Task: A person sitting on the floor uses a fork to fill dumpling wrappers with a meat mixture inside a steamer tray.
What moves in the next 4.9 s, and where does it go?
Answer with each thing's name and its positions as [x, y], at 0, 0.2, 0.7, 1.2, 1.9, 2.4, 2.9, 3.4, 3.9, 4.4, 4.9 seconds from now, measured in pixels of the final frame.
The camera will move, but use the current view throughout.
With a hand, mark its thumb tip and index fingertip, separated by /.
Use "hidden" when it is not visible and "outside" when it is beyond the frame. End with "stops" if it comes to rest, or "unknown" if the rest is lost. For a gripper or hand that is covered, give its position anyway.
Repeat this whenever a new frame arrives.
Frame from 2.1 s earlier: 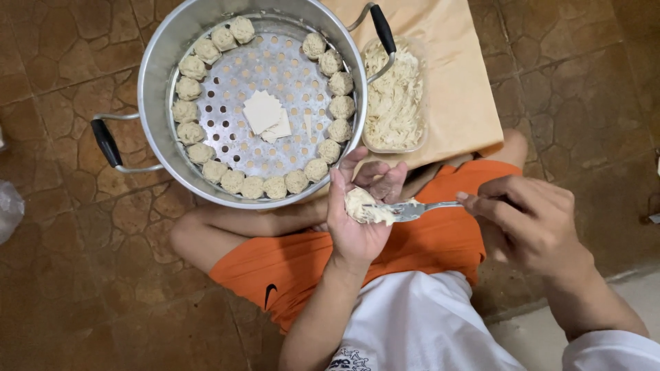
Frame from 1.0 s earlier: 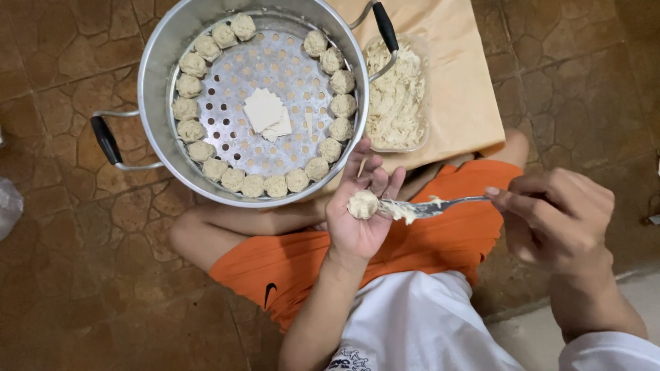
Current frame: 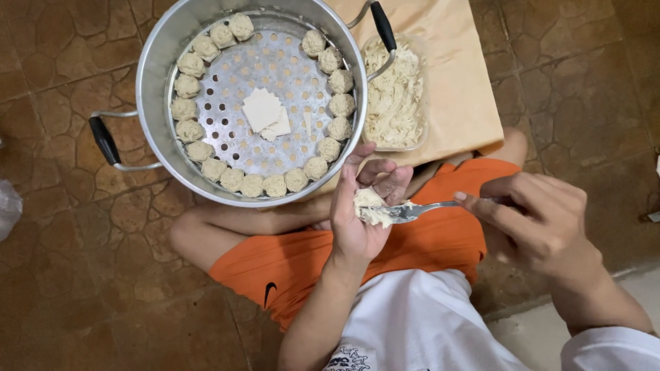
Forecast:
metal fork: [438, 205] [455, 199] [457, 200] [464, 198] [442, 193] [443, 196] [446, 190] [488, 153] [452, 81] [414, 70] [412, 64]
round filled dumpling: [367, 204] [362, 204] [361, 205] [363, 208] [369, 210] [373, 207] [373, 205] [364, 201] [373, 194] [373, 186] [371, 184]
left hand: [348, 169]/[369, 144] [340, 168]/[363, 144] [339, 168]/[361, 141] [353, 177]/[366, 141] [369, 180]/[379, 143] [363, 170]/[382, 143] [345, 164]/[382, 134] [348, 163]/[369, 140] [365, 165]/[386, 146] [369, 159]/[392, 141] [367, 156]/[392, 141]
right hand: [480, 199]/[467, 201] [495, 191]/[492, 195] [497, 192]/[492, 199] [510, 191]/[503, 197] [488, 188]/[475, 189] [487, 196]/[467, 190] [479, 184]/[483, 187] [539, 163]/[526, 151] [467, 70]/[480, 80] [429, 60]/[441, 69] [427, 52]/[443, 52]

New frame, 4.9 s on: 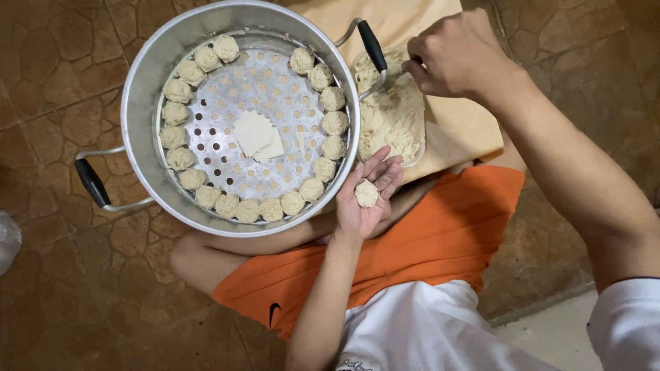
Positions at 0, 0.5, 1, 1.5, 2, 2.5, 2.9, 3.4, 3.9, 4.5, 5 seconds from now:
metal fork: [402, 71] [408, 84] [435, 93] [435, 191] [432, 203] [433, 206] [435, 210] [433, 215] [433, 213] stops
round filled dumpling: [366, 194] [367, 194] [369, 197] [370, 205] [368, 218] [365, 221] [361, 223] [361, 228] [358, 225] [355, 227] [349, 226]
left hand: [361, 167]/[386, 150] [359, 166]/[388, 148] [361, 169]/[385, 148] [358, 171]/[387, 145] [358, 184]/[383, 156] [356, 193]/[367, 166] [340, 197]/[362, 167] [346, 200]/[354, 173] [319, 199]/[370, 163] [342, 200]/[348, 170] [312, 194]/[344, 165]
right hand: [417, 59]/[434, 58] [420, 76]/[435, 81] [454, 85]/[466, 83] [471, 193]/[463, 189] [458, 192]/[463, 195] [458, 198]/[469, 202] [457, 210]/[468, 208] [458, 220]/[466, 218] [458, 216]/[463, 214] [460, 218]/[467, 219] [464, 213]/[476, 216]

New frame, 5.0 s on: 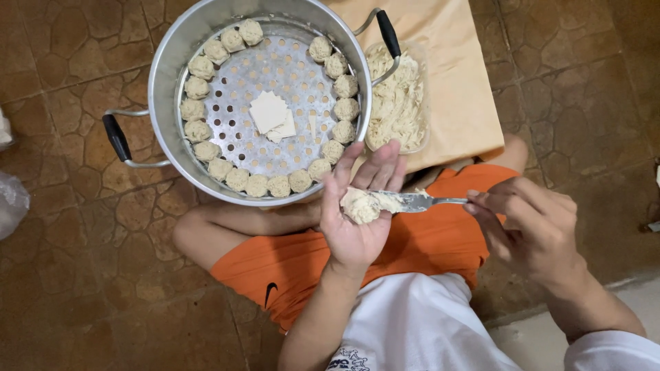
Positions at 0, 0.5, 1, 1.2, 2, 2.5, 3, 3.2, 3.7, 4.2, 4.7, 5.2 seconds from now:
metal fork: [445, 201] [444, 203] [444, 201] [444, 197] [443, 208] [440, 211] [443, 201] [491, 161] [427, 100] [416, 104] [417, 105] [421, 112]
round filled dumpling: [360, 206] [364, 208] [362, 210] [362, 205] [362, 203] [360, 201] [361, 203] [361, 199] [372, 190] [369, 184] stops
left hand: [325, 174]/[359, 146] [352, 174]/[357, 150] [358, 168]/[382, 136] [351, 171]/[377, 142] [331, 180]/[374, 146] [345, 167]/[364, 150] [343, 171]/[367, 152] [344, 168]/[367, 155] [365, 165]/[386, 154] [360, 160]/[384, 154] stops
right hand: [470, 202]/[482, 204] [473, 205]/[473, 202] [467, 197]/[472, 198] [471, 191]/[477, 193] [475, 199]/[476, 203] [477, 196]/[475, 207] [474, 197]/[476, 198] [533, 154]/[544, 183] [436, 87]/[454, 93] [424, 90]/[443, 93] [431, 88]/[447, 91] [435, 102]/[448, 110]

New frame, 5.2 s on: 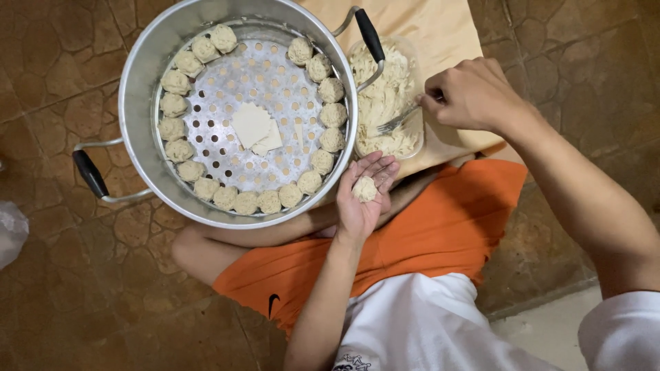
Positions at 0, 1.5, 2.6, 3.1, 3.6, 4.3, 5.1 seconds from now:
metal fork: [415, 109] [438, 209] [438, 202] [441, 204] [443, 202] [450, 215] [442, 226]
round filled dumpling: [364, 189] [371, 219] [359, 226] [355, 225] [362, 221] [354, 221] [356, 229]
left hand: [354, 164]/[379, 154] [349, 185]/[388, 168] [348, 198]/[356, 168] [344, 198]/[346, 169] [354, 198]/[356, 166] [305, 202]/[355, 173] [310, 212]/[351, 174]
right hand: [428, 98]/[444, 106] [452, 198]/[464, 198] [454, 200]/[468, 198] [461, 201]/[471, 199] [464, 198]/[477, 197] [466, 213]/[479, 212] [463, 216]/[477, 225]

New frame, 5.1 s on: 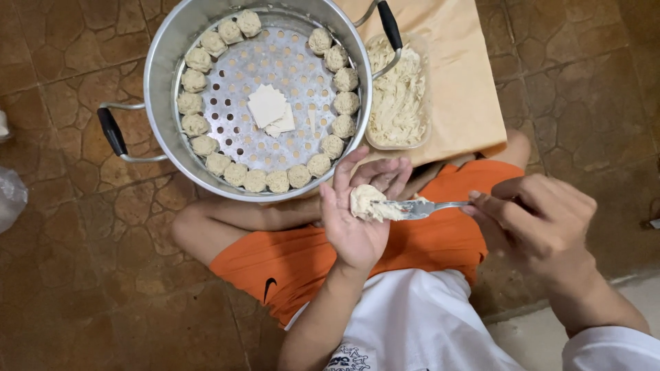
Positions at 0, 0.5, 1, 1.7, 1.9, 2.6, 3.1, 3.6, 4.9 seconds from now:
metal fork: [448, 205] [465, 205] [463, 200] [452, 196] [447, 190] [461, 191] [463, 197] [453, 200] [459, 196]
left hand: [323, 183]/[365, 149] [327, 178]/[365, 152] [331, 175]/[369, 153] [326, 173]/[379, 148] [326, 169]/[383, 147] [372, 172]/[377, 139] [346, 169]/[366, 145] [365, 177]/[367, 149] [320, 175]/[371, 149]
right hand: [469, 195]/[482, 203] [486, 196]/[501, 203] [484, 193]/[501, 203] [475, 183]/[499, 197] [470, 184]/[486, 190] [485, 182]/[501, 190] [488, 190]/[501, 195] [480, 186]/[496, 196] [479, 183]/[507, 199]

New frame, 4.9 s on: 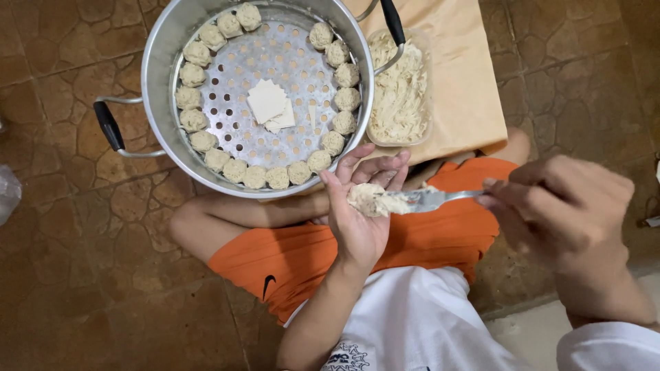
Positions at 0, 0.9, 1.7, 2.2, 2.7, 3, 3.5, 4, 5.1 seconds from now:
metal fork: [460, 195] [462, 206] [445, 207] [462, 206] [444, 208] [448, 206] [449, 208] [449, 211] [454, 204]
round filled dumpling: [366, 199] [365, 201] [371, 201] [366, 200] [368, 203] [368, 197] [363, 200] [352, 199] [355, 196]
left hand: [321, 173]/[372, 148] [346, 165]/[352, 138] [320, 175]/[376, 148] [321, 172]/[368, 150] [364, 165]/[380, 126] [353, 158]/[375, 137] [304, 174]/[359, 125] [318, 169]/[339, 141] [338, 163]/[346, 132]
right hand: [481, 183]/[508, 199] [489, 190]/[505, 202] [469, 193]/[485, 203] [487, 195]/[500, 200] [473, 190]/[486, 204] [481, 189]/[493, 205] [489, 186]/[514, 218] [478, 196]/[488, 209] [491, 187]/[499, 207]

